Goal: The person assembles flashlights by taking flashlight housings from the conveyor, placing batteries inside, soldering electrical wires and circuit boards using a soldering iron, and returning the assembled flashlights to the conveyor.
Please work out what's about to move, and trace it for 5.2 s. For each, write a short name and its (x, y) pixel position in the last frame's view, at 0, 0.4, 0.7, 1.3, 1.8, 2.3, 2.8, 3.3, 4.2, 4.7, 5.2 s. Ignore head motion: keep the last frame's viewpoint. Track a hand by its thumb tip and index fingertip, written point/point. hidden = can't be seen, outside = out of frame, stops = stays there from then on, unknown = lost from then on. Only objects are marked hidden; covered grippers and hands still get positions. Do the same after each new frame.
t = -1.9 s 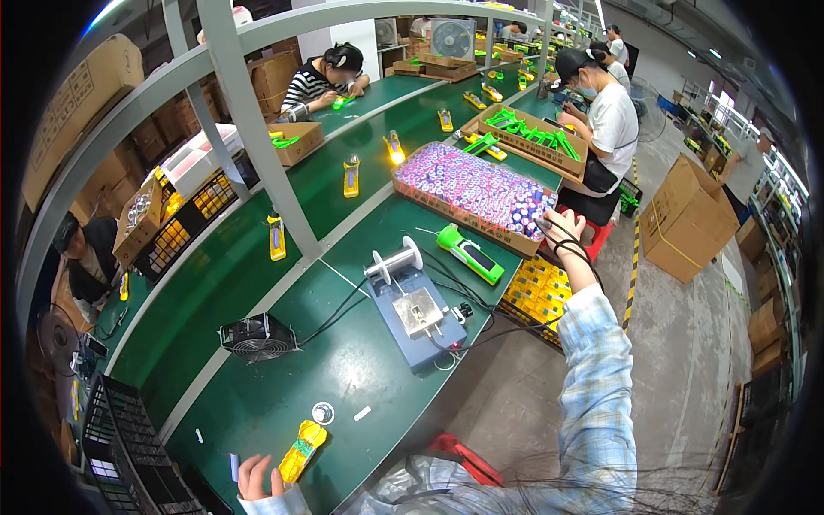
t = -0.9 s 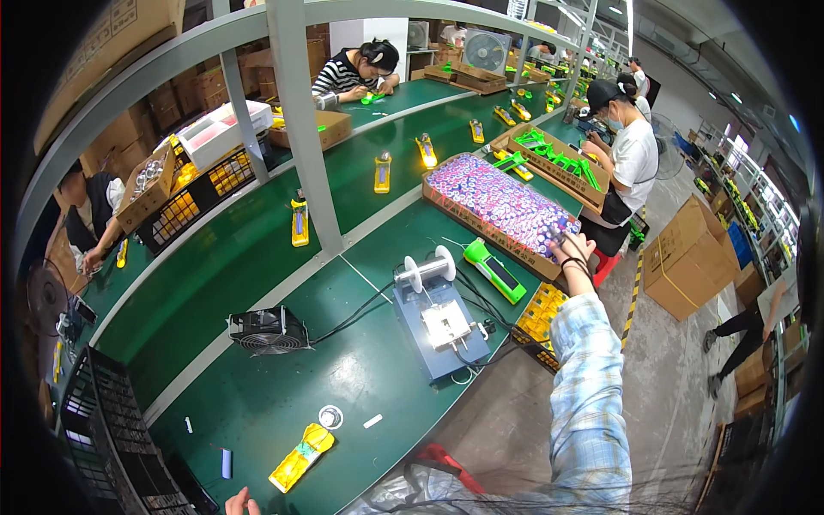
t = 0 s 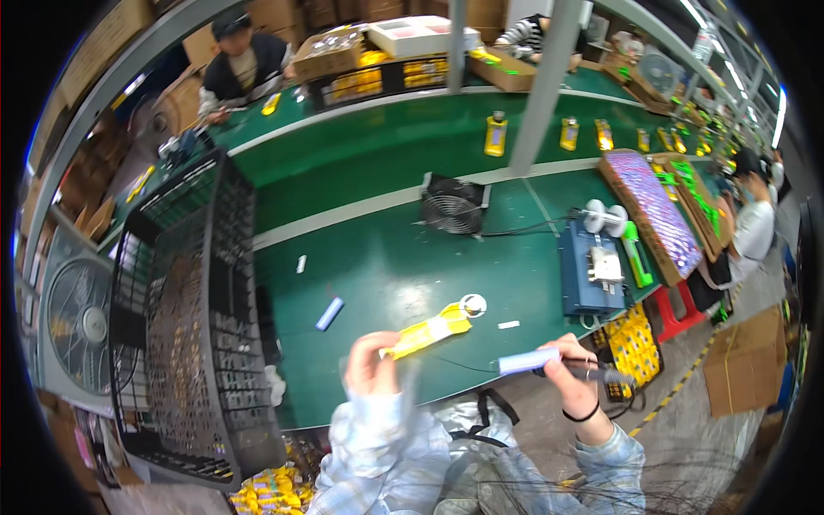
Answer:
yellow flashlight housing: (429, 331) (417, 330) (417, 330) (425, 328) (423, 328) (425, 332) (425, 332) (425, 334) (429, 334) (408, 322) (431, 322)
lavender battery with wire leads: (529, 360) (432, 374) (399, 341) (406, 336) (406, 337) (410, 337) (411, 338) (412, 339) (416, 339) (397, 326) hidden
black soldering iron: (586, 372) (510, 385) (534, 363) (555, 354) (554, 362) (556, 364) (553, 363) (554, 366) (556, 366) (555, 356) (543, 340)
left hand: (412, 359)/(417, 348) (437, 391)/(432, 370) (406, 357)/(402, 342) (409, 353)/(404, 339) (409, 352)/(402, 338) (406, 352)/(405, 340) (403, 353)/(403, 345) (404, 354)/(403, 346) (406, 354)/(408, 347) (323, 349)/(322, 341) (428, 354)/(430, 344)
right hand: (540, 368)/(537, 355) (462, 401)/(457, 365) (500, 384)/(502, 346) (532, 360)/(533, 341) (525, 366)/(526, 352) (526, 369)/(527, 355) (526, 368)/(526, 356) (528, 370)/(527, 360) (529, 370)/(529, 362) (573, 342)/(560, 340) (544, 340)/(542, 334)

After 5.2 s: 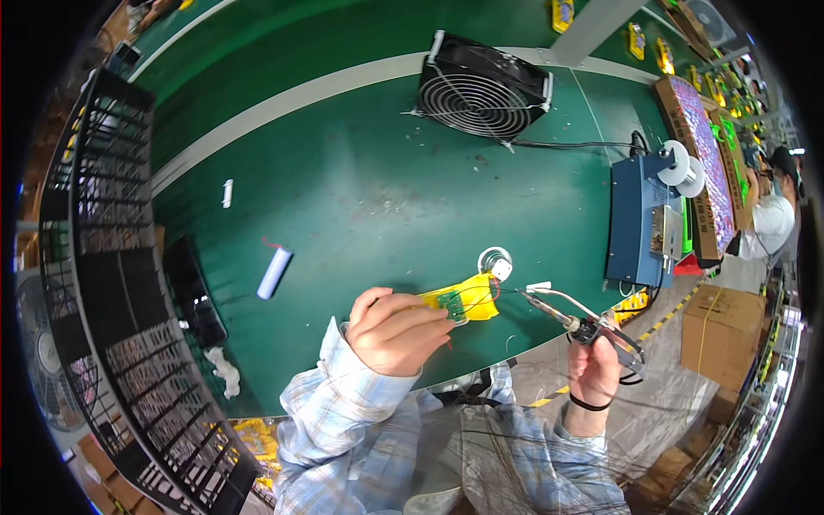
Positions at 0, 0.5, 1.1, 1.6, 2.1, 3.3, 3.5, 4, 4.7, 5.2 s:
yellow flashlight housing: (448, 304) (446, 300) (445, 298) (442, 299) (442, 301) (441, 305) (441, 305) (444, 306) (427, 314) (427, 314)
black soldering iron: (597, 336) (577, 343) (565, 362) (558, 356) (553, 353) (553, 357) (551, 356) (566, 360) (564, 358) (573, 360)
left hand: (435, 337)/(441, 327) (443, 344)/(438, 333) (438, 329)/(440, 322) (434, 326)/(438, 321) (435, 327)/(437, 322) (440, 330)/(439, 323) (440, 329)/(438, 322) (438, 328)/(440, 322) (345, 361)/(343, 340) (388, 342)/(377, 331)
right hand: (602, 343)/(594, 322) (586, 349)/(595, 341) (558, 367)/(579, 362) (536, 365)/(565, 352) (535, 358)/(562, 349) (536, 359)/(568, 354) (527, 363)/(562, 353) (553, 364)/(579, 359) (564, 360)/(583, 359) (564, 364)/(584, 359)

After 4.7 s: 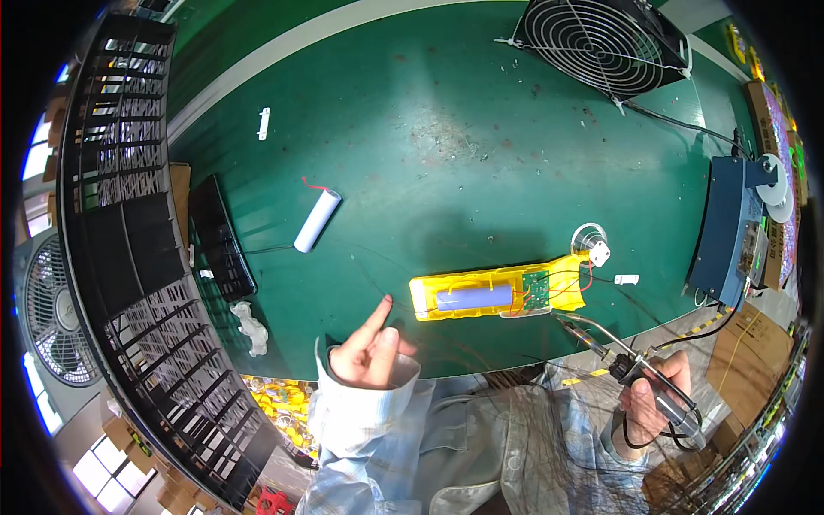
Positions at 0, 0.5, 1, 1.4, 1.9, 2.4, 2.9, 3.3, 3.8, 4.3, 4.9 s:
yellow flashlight housing: (496, 291) (496, 291) (508, 289) stops
lavender battery with wire leads: (475, 297) (475, 297) (492, 296) stops
left hand: (390, 334)/(391, 308) (449, 327)/(438, 313) (501, 312)/(509, 314) (505, 310)/(510, 314) (505, 311)/(508, 316) (504, 309)/(504, 317) (504, 317)/(509, 316) stops
right hand: (639, 378)/(653, 377) (634, 380)/(651, 375) (630, 372)/(647, 369) (615, 374)/(642, 367) (615, 370)/(637, 366) (610, 372)/(637, 368) (603, 376)/(635, 370) (598, 380)/(634, 376) (599, 372)/(633, 378) (609, 375)/(641, 376) (623, 377)/(644, 375)

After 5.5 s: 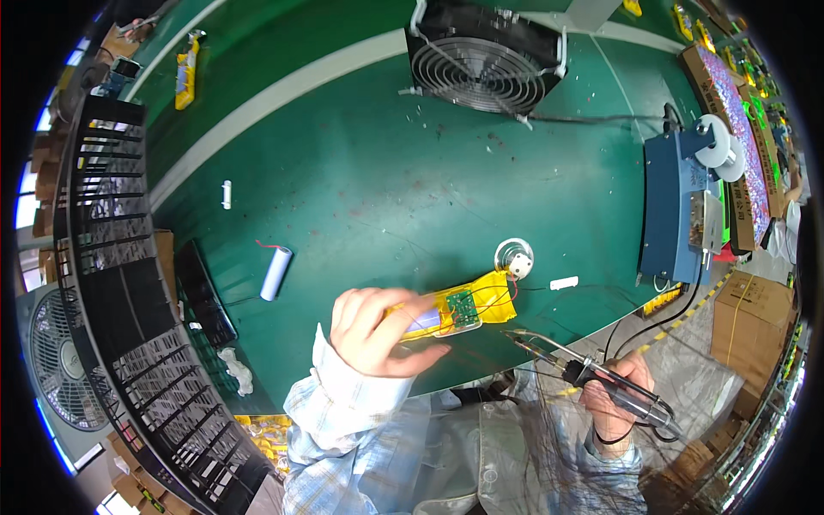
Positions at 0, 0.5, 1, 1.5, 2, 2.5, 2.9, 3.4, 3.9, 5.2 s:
yellow flashlight housing: (447, 310) (407, 221) outside outside outside outside outside outside outside hidden
yellow flashlight housing: (187, 75) (187, 75) (187, 75) (187, 75) (202, 57) (215, 59) (421, 293) (417, 290) (420, 289) (427, 294)
lavender battery with wire leads: (421, 321) (360, 290) outside outside outside outside outside outside hidden hidden
black soldering iron: (600, 380) (636, 392) (646, 345) (630, 316) (617, 310) (623, 349) (623, 375) (594, 360) (575, 339) (559, 332)
left hand: (435, 337)/(431, 311) (393, 299)/(367, 235) outside outside (221, 77)/(206, 89) (230, 138)/(204, 126) (399, 345)/(376, 308) (436, 333)/(436, 315) (424, 315)/(419, 308) (421, 324)/(419, 310)
right hand: (581, 381)/(607, 379) (626, 390)/(636, 392) (636, 333)/(641, 342) (621, 317)/(626, 333) (601, 313)/(609, 325) (604, 341)/(612, 344) (619, 372)/(630, 374) (589, 357)/(609, 354) (562, 349)/(587, 339) (545, 339)/(578, 328)

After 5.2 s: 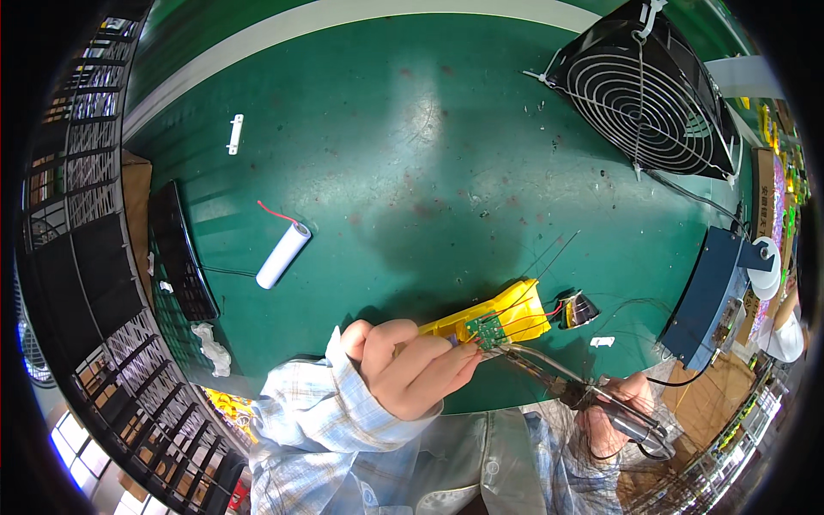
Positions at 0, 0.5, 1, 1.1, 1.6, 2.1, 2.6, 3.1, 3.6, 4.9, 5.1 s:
yellow flashlight housing: (472, 324) (475, 324) (475, 323) (474, 322) (475, 319) (475, 321) (473, 321) (460, 320) (451, 322) (473, 318) (474, 317)
black soldering iron: (595, 400) (597, 398) (595, 399) (595, 399) (593, 404) (609, 420) (611, 427) (609, 429) (609, 430) (597, 410) (596, 409)
left hand: (458, 356)/(465, 347) (458, 357)/(468, 347) (457, 357)/(465, 348) (458, 357)/(465, 349) (461, 355)/(467, 347) (462, 356)/(467, 347) (461, 352)/(467, 346) (442, 384)/(454, 372) (436, 383)/(433, 377) (465, 350)/(468, 351) (465, 350)/(466, 351)
right hand: (586, 409)/(608, 397) (579, 408)/(601, 396) (579, 405)/(605, 399) (577, 406)/(604, 401) (571, 410)/(602, 403) (599, 425)/(624, 418) (596, 433)/(619, 428) (598, 437)/(620, 431) (598, 436)/(616, 430) (582, 411)/(608, 407) (584, 403)/(607, 408)

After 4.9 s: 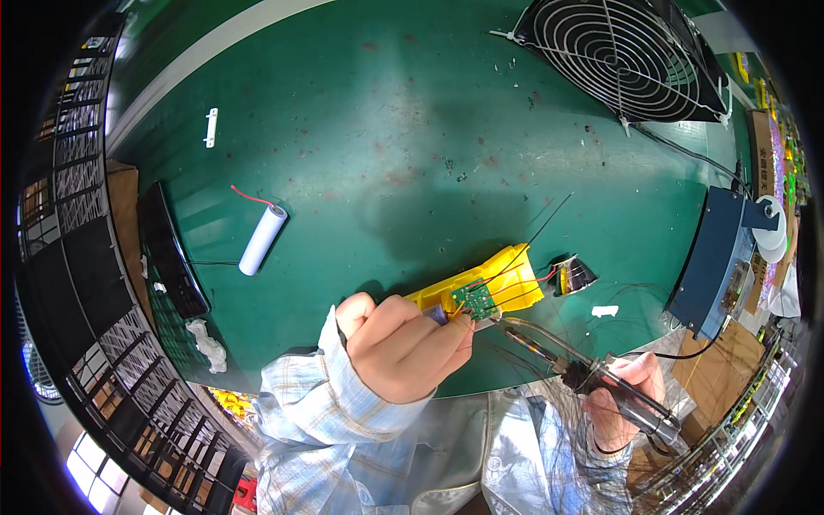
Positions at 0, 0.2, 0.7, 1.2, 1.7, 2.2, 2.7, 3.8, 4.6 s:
right hand: (586, 386)/(615, 381) (587, 377)/(614, 382) (579, 370)/(614, 375) (575, 372)/(612, 379) stops

